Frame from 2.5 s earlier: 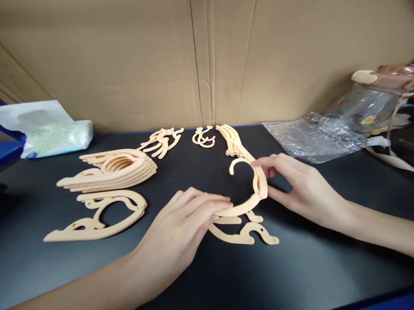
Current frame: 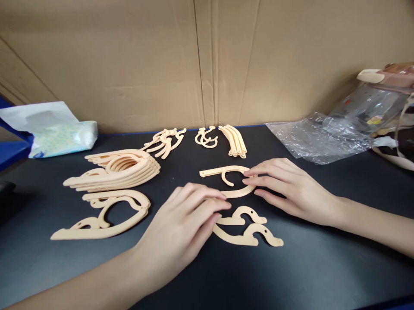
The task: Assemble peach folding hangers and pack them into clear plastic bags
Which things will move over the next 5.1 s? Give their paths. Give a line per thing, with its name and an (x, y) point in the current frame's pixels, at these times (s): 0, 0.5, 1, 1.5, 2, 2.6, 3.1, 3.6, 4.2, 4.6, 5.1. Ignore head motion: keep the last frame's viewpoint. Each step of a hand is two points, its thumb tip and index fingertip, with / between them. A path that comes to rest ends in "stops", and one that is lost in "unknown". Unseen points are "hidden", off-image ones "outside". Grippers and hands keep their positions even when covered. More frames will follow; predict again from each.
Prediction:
peach folding hanger: (232, 182) (233, 183) (233, 183) (229, 185) (234, 191) (237, 193) (236, 195) (236, 196) (237, 197) stops
peach notched hanger end piece: (237, 217) (236, 217) (225, 214) (194, 240) (202, 201) (203, 211) (208, 210) (209, 214) hidden hidden hidden
left hand: (216, 213)/(230, 209) (224, 230)/(235, 224) (222, 217)/(227, 207) (213, 240)/(197, 238) (201, 204)/(198, 215) (215, 214)/(198, 223) (212, 213)/(200, 225) (215, 216)/(200, 228) (216, 219)/(199, 231) (215, 219)/(199, 231) (217, 221)/(201, 235)
right hand: (259, 192)/(246, 187) (262, 228)/(249, 214) (245, 208)/(246, 219) (243, 197)/(241, 198) (249, 206)/(251, 203) (254, 211)/(252, 205) (254, 214)/(251, 208) stops

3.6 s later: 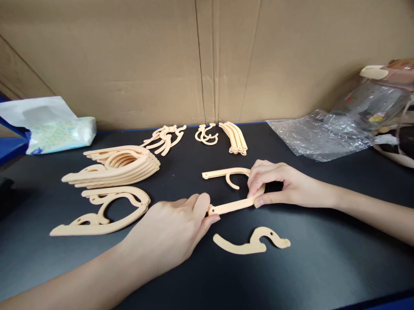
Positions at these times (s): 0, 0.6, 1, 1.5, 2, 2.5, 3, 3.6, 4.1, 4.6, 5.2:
peach folding hanger: (237, 191) (237, 193) (238, 193) (237, 195) (238, 192) (244, 195) (247, 201) (228, 193) (225, 186) (217, 186) (215, 192)
peach notched hanger end piece: (209, 209) hidden hidden hidden (170, 187) (213, 188) (221, 199) (203, 209) hidden hidden hidden
left hand: (215, 211)/(200, 224) (216, 214)/(199, 226) (215, 214)/(200, 226) (217, 217)/(201, 230) (207, 218)/(213, 220) (198, 220)/(222, 216) (229, 243)/(231, 239) (218, 222)/(210, 192) (202, 205)/(219, 200) (206, 205)/(211, 196) (211, 209)/(208, 214)
right hand: (254, 210)/(252, 203) (255, 211)/(253, 205) (255, 211)/(253, 205) (256, 211)/(253, 205) (255, 209)/(255, 201) (253, 207)/(248, 196) (253, 213)/(246, 199) (250, 197)/(233, 180) (250, 200)/(231, 179) (255, 204)/(233, 199) (254, 203)/(231, 190)

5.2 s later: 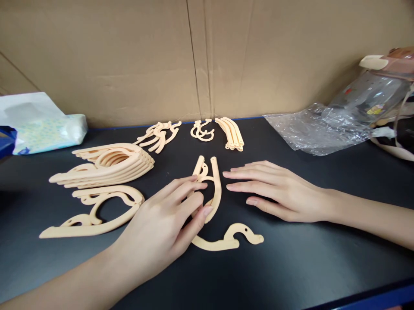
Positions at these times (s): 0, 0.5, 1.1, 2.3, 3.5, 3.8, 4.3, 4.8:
peach folding hanger: (210, 189) (219, 203) (207, 199) (200, 202) (184, 187) (184, 186) (184, 186) (187, 188)
peach notched hanger end piece: (228, 240) (228, 240) (227, 243) (279, 256) (260, 195) (259, 206) (258, 209) (254, 218)
left hand: (206, 207)/(203, 212) (208, 214)/(217, 208) (203, 196)/(208, 186) (188, 191)/(207, 187) (225, 211)/(231, 214) (222, 210)/(233, 211) (227, 211)/(234, 212) (230, 214)/(234, 223)
right hand: (250, 200)/(226, 187) (247, 199)/(230, 186) (253, 256)/(235, 225) (254, 233)/(263, 226) (258, 195)/(261, 203) (255, 204)/(264, 215) (256, 208)/(266, 220) (259, 222)/(271, 230)

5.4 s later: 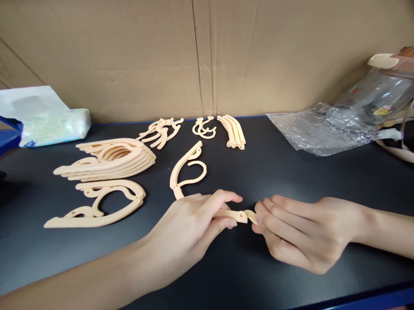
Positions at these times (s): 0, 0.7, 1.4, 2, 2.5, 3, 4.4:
peach folding hanger: (188, 185) (207, 209) (211, 202) (210, 202) (212, 196) (227, 203) (235, 211)
peach notched hanger end piece: (253, 218) (258, 220) (240, 186) (230, 189) hidden hidden hidden
left hand: (229, 216)/(240, 205) (220, 197)/(225, 195) (203, 183)/(207, 170) (177, 188)/(202, 176) (177, 188)/(200, 173) (197, 196)/(214, 183) (235, 234)/(235, 186)
right hand: (256, 229)/(270, 226) (254, 232)/(252, 211) (261, 195)/(252, 209) (249, 222)/(237, 195) (256, 205)/(239, 204) (257, 196)/(238, 193) (255, 253)/(235, 213)

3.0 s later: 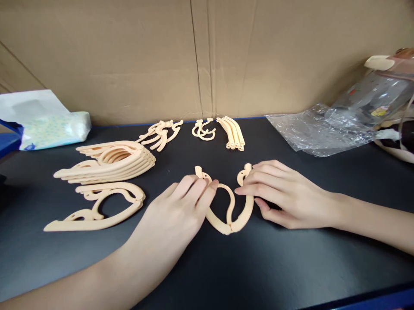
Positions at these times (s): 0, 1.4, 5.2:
peach folding hanger: (226, 205) (234, 213) (89, 203)
left hand: (197, 198)/(214, 184) (235, 236)/(235, 187) (165, 215)/(172, 186)
right hand: (257, 198)/(237, 194) (255, 255)/(235, 215) (247, 218)/(235, 203)

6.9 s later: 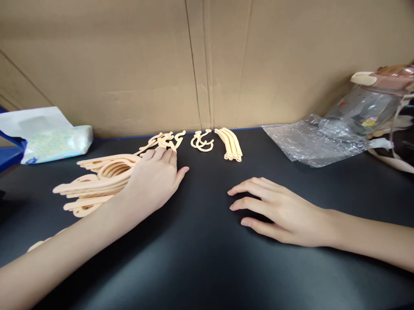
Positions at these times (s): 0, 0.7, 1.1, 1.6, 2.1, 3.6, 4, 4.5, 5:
pair of peach hanger end pieces: hidden (176, 143) (177, 143) (182, 146) (190, 165) (209, 186) (225, 206) (224, 213) (224, 213)
peach hanger hook: hidden hidden hidden hidden hidden (200, 146) (197, 167) (198, 188) (199, 186)
left hand: (186, 167)/(174, 155) (187, 166)/(178, 158) (185, 165)/(178, 155) (187, 169)/(183, 155) (196, 195)/(194, 175) (191, 216)/(206, 214) (193, 224)/(213, 228) (202, 225)/(216, 223) (199, 222)/(222, 208)
right hand: (244, 220)/(234, 212) (244, 220)/(234, 213) (245, 221)/(235, 213) (245, 221)/(235, 214) (245, 219)/(234, 212) (204, 144)/(208, 149) (205, 170)/(211, 172) (207, 192)/(213, 192) (232, 141)/(228, 141)

